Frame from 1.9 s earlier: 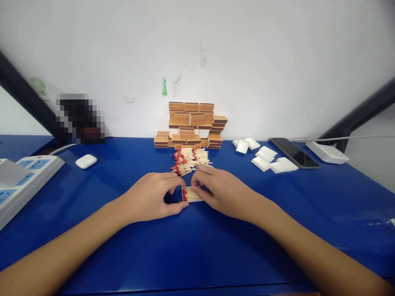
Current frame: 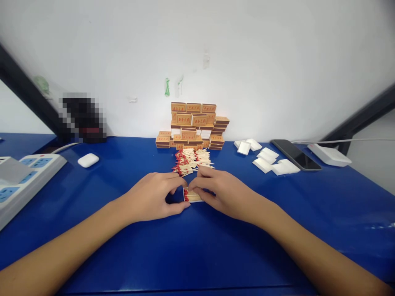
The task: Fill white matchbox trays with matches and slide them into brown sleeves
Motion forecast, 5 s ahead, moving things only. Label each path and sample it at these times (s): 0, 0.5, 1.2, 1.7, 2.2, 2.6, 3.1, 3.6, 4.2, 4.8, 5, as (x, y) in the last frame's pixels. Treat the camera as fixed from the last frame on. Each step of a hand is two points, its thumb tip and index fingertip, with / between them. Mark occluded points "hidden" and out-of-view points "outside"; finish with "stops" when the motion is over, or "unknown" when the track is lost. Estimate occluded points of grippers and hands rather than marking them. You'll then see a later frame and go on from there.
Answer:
red-tipped match: hidden hidden (197, 171) (193, 191) (192, 193) (192, 193) hidden hidden hidden hidden hidden
red-tipped match: hidden hidden hidden hidden hidden hidden hidden (205, 167) (202, 172) (192, 193) (191, 192)
right hand: (198, 190)/(191, 195) (206, 173)/(201, 173) (201, 170)/(200, 173) (203, 190)/(206, 192) (200, 199)/(203, 202) (198, 195)/(204, 199) (201, 190)/(207, 195) (213, 167)/(213, 168) (211, 173)/(214, 177) (202, 198)/(207, 202) (201, 197)/(202, 200)

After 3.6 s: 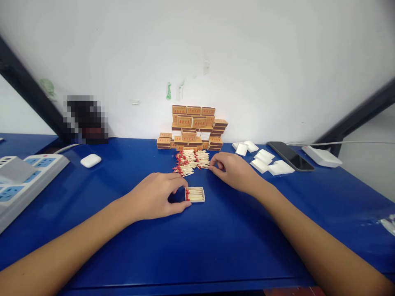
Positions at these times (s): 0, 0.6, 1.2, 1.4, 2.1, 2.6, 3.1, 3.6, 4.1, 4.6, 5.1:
white matchbox tray: (195, 195) (194, 192) (193, 191) (193, 191) (192, 190) (190, 184) (189, 178) (189, 178) (189, 180) (189, 177) (187, 174)
brown matchbox sleeve: (216, 140) (216, 140) (216, 140) (216, 140) (216, 140) (217, 139) (222, 139) (247, 162) (232, 164) (216, 173) (210, 171)
red-tipped match: (205, 167) (203, 172) (193, 191) (193, 191) hidden hidden hidden hidden hidden hidden hidden
left hand: (189, 202)/(186, 193) (187, 199)/(184, 190) (188, 199)/(185, 190) (188, 199)/(184, 190) (187, 198)/(184, 189) (185, 192)/(183, 183) (183, 186)/(181, 176) (183, 186)/(181, 177) (184, 187)/(181, 178) (185, 184)/(182, 174) (182, 183)/(183, 172)
right hand: (213, 167)/(213, 169) (211, 173)/(214, 176) (203, 196)/(208, 200) (202, 195)/(203, 198) (238, 146)/(251, 149) (218, 145)/(222, 141) (218, 141)/(224, 141) (240, 156)/(233, 152) (225, 166)/(231, 161) (214, 184)/(212, 172) (207, 182)/(203, 170)

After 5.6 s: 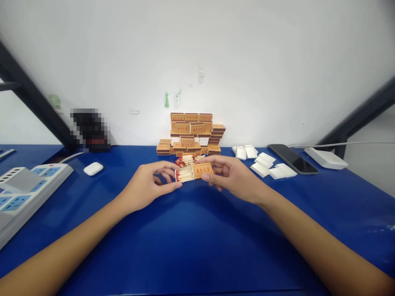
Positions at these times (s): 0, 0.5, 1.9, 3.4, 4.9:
white matchbox tray: (185, 173) (184, 171) (200, 167) (201, 166) (197, 171)
brown matchbox sleeve: (202, 170) (203, 169) (197, 191) (181, 172) (183, 172)
left hand: (183, 184)/(180, 171) (183, 181)/(184, 162) (190, 200)/(187, 192) (182, 182)/(179, 169) (182, 182)/(179, 166)

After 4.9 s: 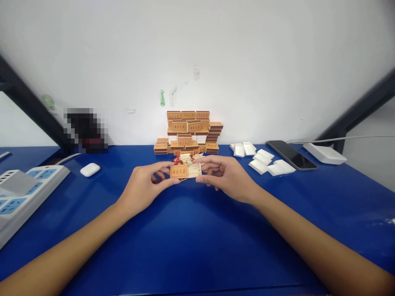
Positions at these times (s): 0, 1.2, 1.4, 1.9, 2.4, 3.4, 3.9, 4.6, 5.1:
white matchbox tray: (194, 170) (170, 169) (154, 149) hidden hidden hidden hidden hidden hidden
brown matchbox sleeve: (180, 171) (166, 165) (150, 151) (159, 136) stops
brown matchbox sleeve: (212, 146) (212, 146) (212, 146) (212, 146) (212, 146) (215, 141) (190, 189) (157, 187) hidden
white matchbox tray: (259, 167) (259, 167) (259, 167) (259, 167) (259, 167) (259, 167) (259, 167) (228, 177) (194, 194)
left hand: (179, 181)/(176, 165) (176, 172)/(168, 155) (161, 153)/(150, 144) (164, 130)/(156, 137) (159, 138)/(154, 135) (178, 168)/(178, 159) (189, 197)/(189, 190) (155, 192)/(150, 186) (188, 202)/(189, 194)
right hand: (195, 180)/(192, 164) (189, 190)/(186, 182) (191, 190)/(187, 185) (195, 187)/(194, 191) (198, 183)/(195, 188) (216, 143)/(220, 152) (211, 168)/(217, 175) (229, 183)/(230, 176) (205, 203)/(202, 190)

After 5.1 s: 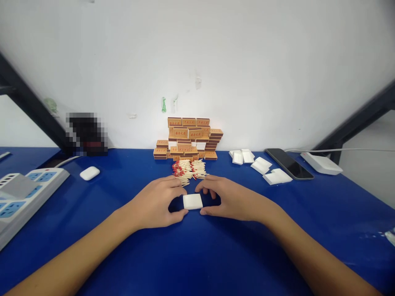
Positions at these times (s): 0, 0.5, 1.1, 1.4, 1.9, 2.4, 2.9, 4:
bunch of red-tipped matches: hidden hidden hidden (199, 172) (203, 174) (206, 174) (203, 177) (191, 197)
left hand: (187, 210)/(188, 202) (189, 212)/(182, 204) (192, 216)/(191, 200) (190, 209)/(193, 197) (191, 207)/(191, 195) (192, 205)/(193, 193) (191, 203)/(193, 183) (189, 203)/(195, 177)
right hand: (204, 211)/(200, 197) (202, 202)/(198, 196) (200, 206)/(207, 206) (204, 177)/(201, 170) (207, 174)/(211, 176) (208, 175)/(213, 177) (208, 178)/(211, 182) (202, 194)/(201, 197)

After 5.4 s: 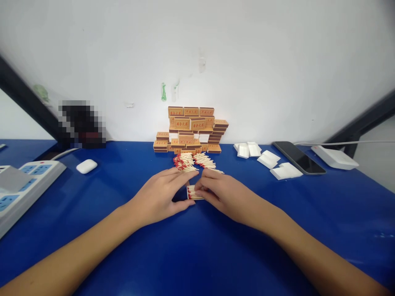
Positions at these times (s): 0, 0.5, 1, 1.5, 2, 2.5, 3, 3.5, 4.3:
few red-tipped matches: hidden (205, 181) (214, 173) (212, 174) (213, 176) (194, 195) stops
left hand: (193, 198)/(199, 173) (193, 207)/(202, 180) (194, 205)/(200, 176) (193, 205)/(199, 175) stops
right hand: (201, 188)/(200, 192) (211, 178)/(212, 183) (217, 171)/(216, 167) (216, 173)/(222, 178) (216, 178)/(222, 184) (198, 198)/(204, 200) (205, 194)/(208, 198) (205, 192)/(208, 197) (208, 189)/(212, 195)

